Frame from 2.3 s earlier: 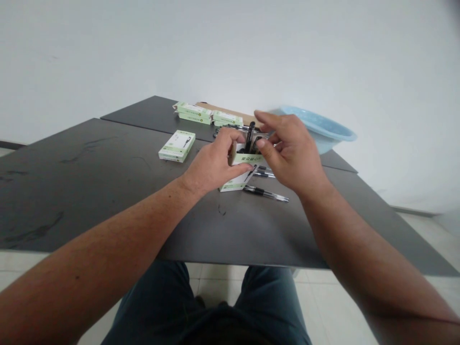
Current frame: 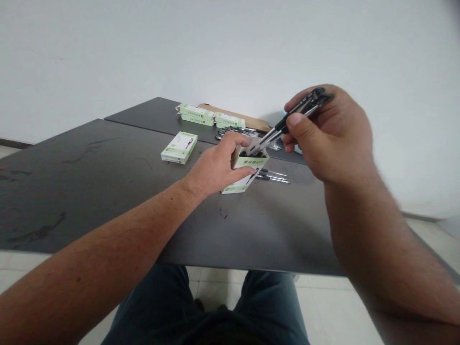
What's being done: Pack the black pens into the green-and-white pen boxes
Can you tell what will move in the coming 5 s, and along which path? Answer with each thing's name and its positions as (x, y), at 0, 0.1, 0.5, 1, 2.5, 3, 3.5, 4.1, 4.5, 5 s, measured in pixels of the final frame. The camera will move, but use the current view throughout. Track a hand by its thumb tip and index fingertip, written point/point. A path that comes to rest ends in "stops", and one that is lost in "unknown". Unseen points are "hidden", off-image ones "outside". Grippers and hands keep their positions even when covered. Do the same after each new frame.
bunch of black pens: (286, 124) (286, 123) (283, 128) (277, 133) (251, 151) hidden hidden hidden hidden hidden
left hand: (247, 170)/(245, 145) (247, 169)/(246, 145) (246, 169)/(245, 144) (247, 170)/(245, 144) (248, 170)/(248, 145) (248, 169)/(247, 145) (248, 170)/(247, 145) (248, 170)/(248, 146) (252, 164)/(255, 147) (247, 156)/(256, 150)
right hand: (286, 114)/(288, 111) (285, 113)/(287, 110) (275, 125)/(278, 123) (262, 132)/(266, 131) (256, 154)/(257, 154) (258, 164)/(250, 147) (263, 158)/(253, 150) (259, 163)/(252, 153) (265, 162)/(268, 142) (261, 164)/(261, 156)

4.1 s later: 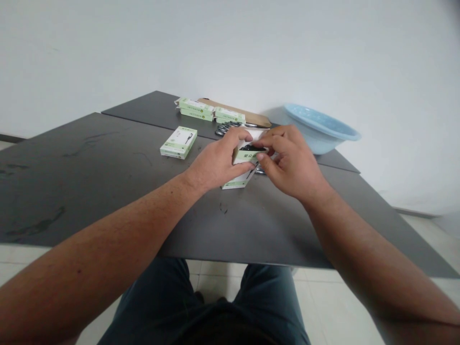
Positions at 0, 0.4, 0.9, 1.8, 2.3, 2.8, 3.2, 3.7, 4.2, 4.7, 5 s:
green-and-white pen box: (242, 167) (244, 167) (247, 167) (250, 168) stops
left hand: (249, 165)/(249, 141) (253, 159)/(256, 141) (248, 150)/(257, 144) (251, 150)/(254, 142) (250, 149)/(253, 146) (250, 160)/(252, 152) (253, 162)/(256, 148) (256, 160)/(255, 151) (253, 162)/(255, 140) (249, 161)/(249, 140) (252, 159)/(251, 150)
right hand: (260, 157)/(253, 147) (266, 157)/(270, 136) (262, 159)/(262, 150) (266, 155)/(266, 146) (263, 154)/(264, 150) (264, 163)/(265, 155) (265, 163)/(266, 152) (265, 162)/(266, 150) (265, 162)/(267, 151) (271, 152)/(268, 150) (273, 152)/(269, 152)

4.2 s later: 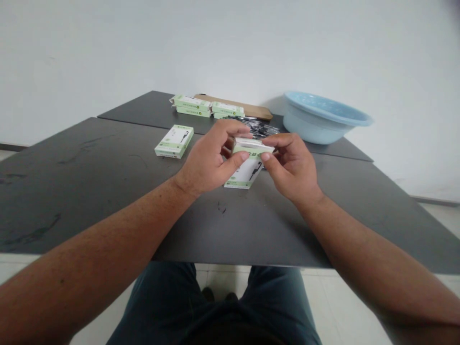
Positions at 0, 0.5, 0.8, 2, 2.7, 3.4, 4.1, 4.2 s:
green-and-white pen box: (246, 167) (245, 166) (245, 166) (234, 167) (237, 175) stops
left hand: (248, 158)/(248, 133) (244, 156)/(242, 133) (246, 154)/(245, 145) (250, 178)/(251, 132) (239, 187)/(258, 160) (239, 190)/(261, 162) (241, 186)/(250, 166) (241, 185)/(248, 168)
right hand: (262, 157)/(263, 144) (267, 145)/(265, 143) (269, 145)/(266, 145) (251, 177)/(256, 152) (255, 164)/(264, 161) (263, 169)/(268, 175) (254, 171)/(261, 161) (254, 172)/(261, 161)

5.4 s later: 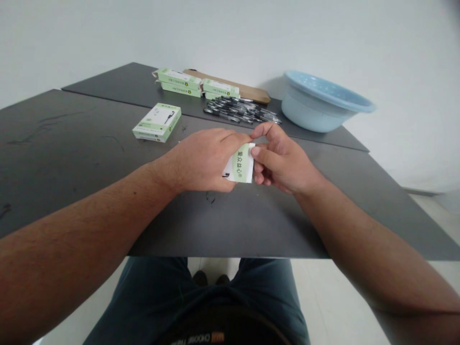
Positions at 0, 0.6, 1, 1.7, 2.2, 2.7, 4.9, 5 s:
green-and-white pen box: (228, 163) (226, 162) (226, 160) (243, 155) (237, 152) (236, 156) (233, 154) (248, 146)
left hand: (231, 174)/(246, 152) (231, 173)/(247, 149) (232, 172)/(247, 141) (249, 150)/(253, 123) (238, 137)/(244, 121) (246, 145)/(247, 127) (241, 147)/(244, 102) (239, 151)/(245, 99)
right hand: (245, 149)/(254, 138) (246, 150)/(251, 140) (248, 159)/(251, 135) (252, 145)/(252, 125) (243, 158)/(254, 116) (244, 154)/(254, 113) unknown

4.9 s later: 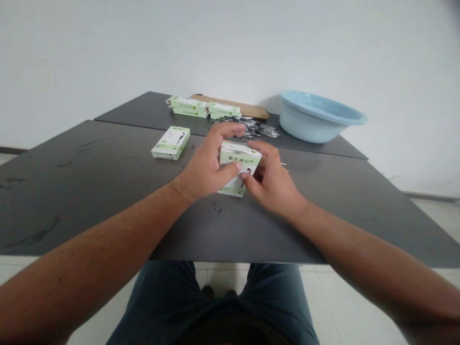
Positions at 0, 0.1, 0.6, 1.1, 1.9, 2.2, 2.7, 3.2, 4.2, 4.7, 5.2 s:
green-and-white pen box: (236, 171) (248, 164) (241, 171) (241, 170) (240, 170) (231, 162) (232, 158) (229, 149) (195, 146) (183, 145) (183, 143)
left hand: (243, 164)/(243, 131) (241, 168)/(244, 129) (235, 164)/(246, 145) (240, 161)/(245, 143) (235, 155)/(241, 145) (223, 140)/(221, 129) (219, 135)/(214, 128) (222, 129)/(219, 122) (208, 131)/(209, 117) (213, 135)/(217, 132) (219, 145)/(222, 146)

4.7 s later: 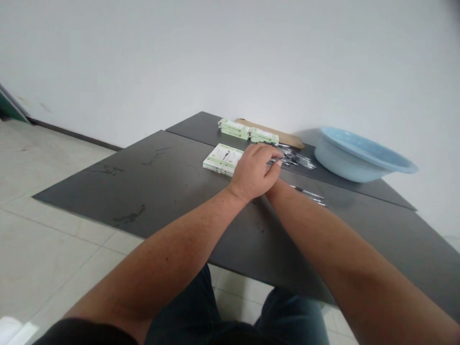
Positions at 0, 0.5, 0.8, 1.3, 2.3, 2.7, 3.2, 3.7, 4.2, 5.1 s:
bunch of black pens: (306, 196) (306, 196) (306, 196) (306, 196) (306, 196) (306, 196) (306, 196) (298, 193) (297, 206) (295, 214)
bunch of black pens: hidden hidden hidden hidden (270, 160) (286, 171) (301, 181) (311, 182) stops
left hand: (276, 162)/(281, 161) (273, 169)/(276, 171) (270, 174)/(272, 176) (268, 175)/(269, 177) (268, 174)/(268, 177) (267, 174)/(266, 176) stops
right hand: (252, 157)/(244, 157) (280, 169)/(278, 167) (307, 173)/(302, 172) (291, 170)/(288, 162) (273, 166)/(271, 159) (291, 176)/(287, 172) (305, 188)/(299, 179) (308, 198)/(300, 189) (306, 210)/(301, 195) (306, 221)/(295, 207)

